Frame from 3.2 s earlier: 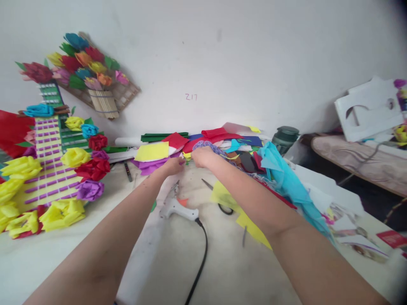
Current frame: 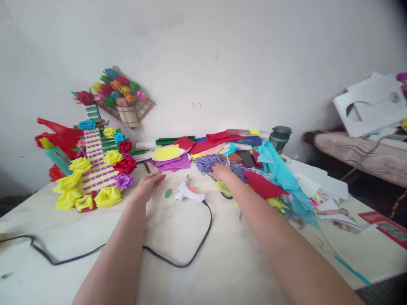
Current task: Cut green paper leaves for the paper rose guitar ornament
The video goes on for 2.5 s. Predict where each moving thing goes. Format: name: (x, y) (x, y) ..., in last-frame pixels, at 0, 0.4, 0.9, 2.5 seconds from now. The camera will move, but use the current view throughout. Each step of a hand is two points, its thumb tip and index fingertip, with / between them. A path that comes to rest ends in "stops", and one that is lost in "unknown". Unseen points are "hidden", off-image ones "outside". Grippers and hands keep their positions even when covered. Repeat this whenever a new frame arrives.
light blue crepe paper: (281, 171) (281, 171) (281, 171) (276, 179)
left hand: (163, 175)/(162, 174) (172, 175)/(172, 173) (179, 179)/(177, 177) unknown
right hand: (212, 173)/(211, 169) (210, 172)/(210, 167) (215, 171)/(212, 168) (269, 165)/(273, 151)

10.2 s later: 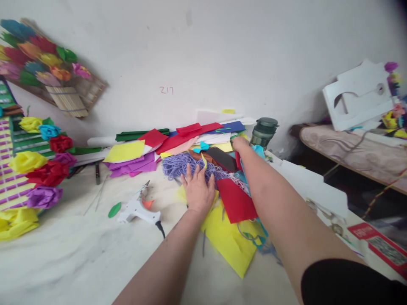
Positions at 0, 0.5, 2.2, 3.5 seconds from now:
green paper sheet: hidden hidden (238, 114) (96, 206)
right hand: (234, 143)/(233, 143) (236, 135)/(235, 136) (263, 73)/(257, 78) (161, 190)/(160, 191)

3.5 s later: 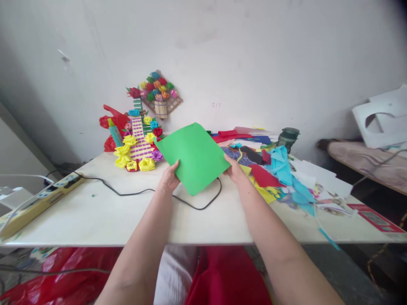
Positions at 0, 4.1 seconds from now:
green paper sheet: (194, 157) (179, 133)
left hand: (180, 161)/(182, 158) (168, 149)/(166, 147)
right hand: (224, 155)/(219, 159) (178, 180)/(177, 177)

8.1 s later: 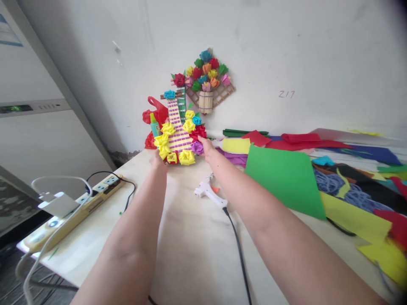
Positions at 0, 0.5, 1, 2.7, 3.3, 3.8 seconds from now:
green paper sheet: (283, 178) (283, 178) (283, 178) (283, 178) (279, 174) (284, 167)

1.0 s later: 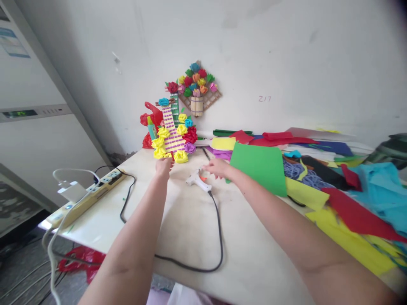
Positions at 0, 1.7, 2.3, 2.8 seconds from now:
right hand: (200, 169)/(207, 172) (272, 177)/(267, 176) (281, 184)/(285, 183) (282, 179)/(281, 178)

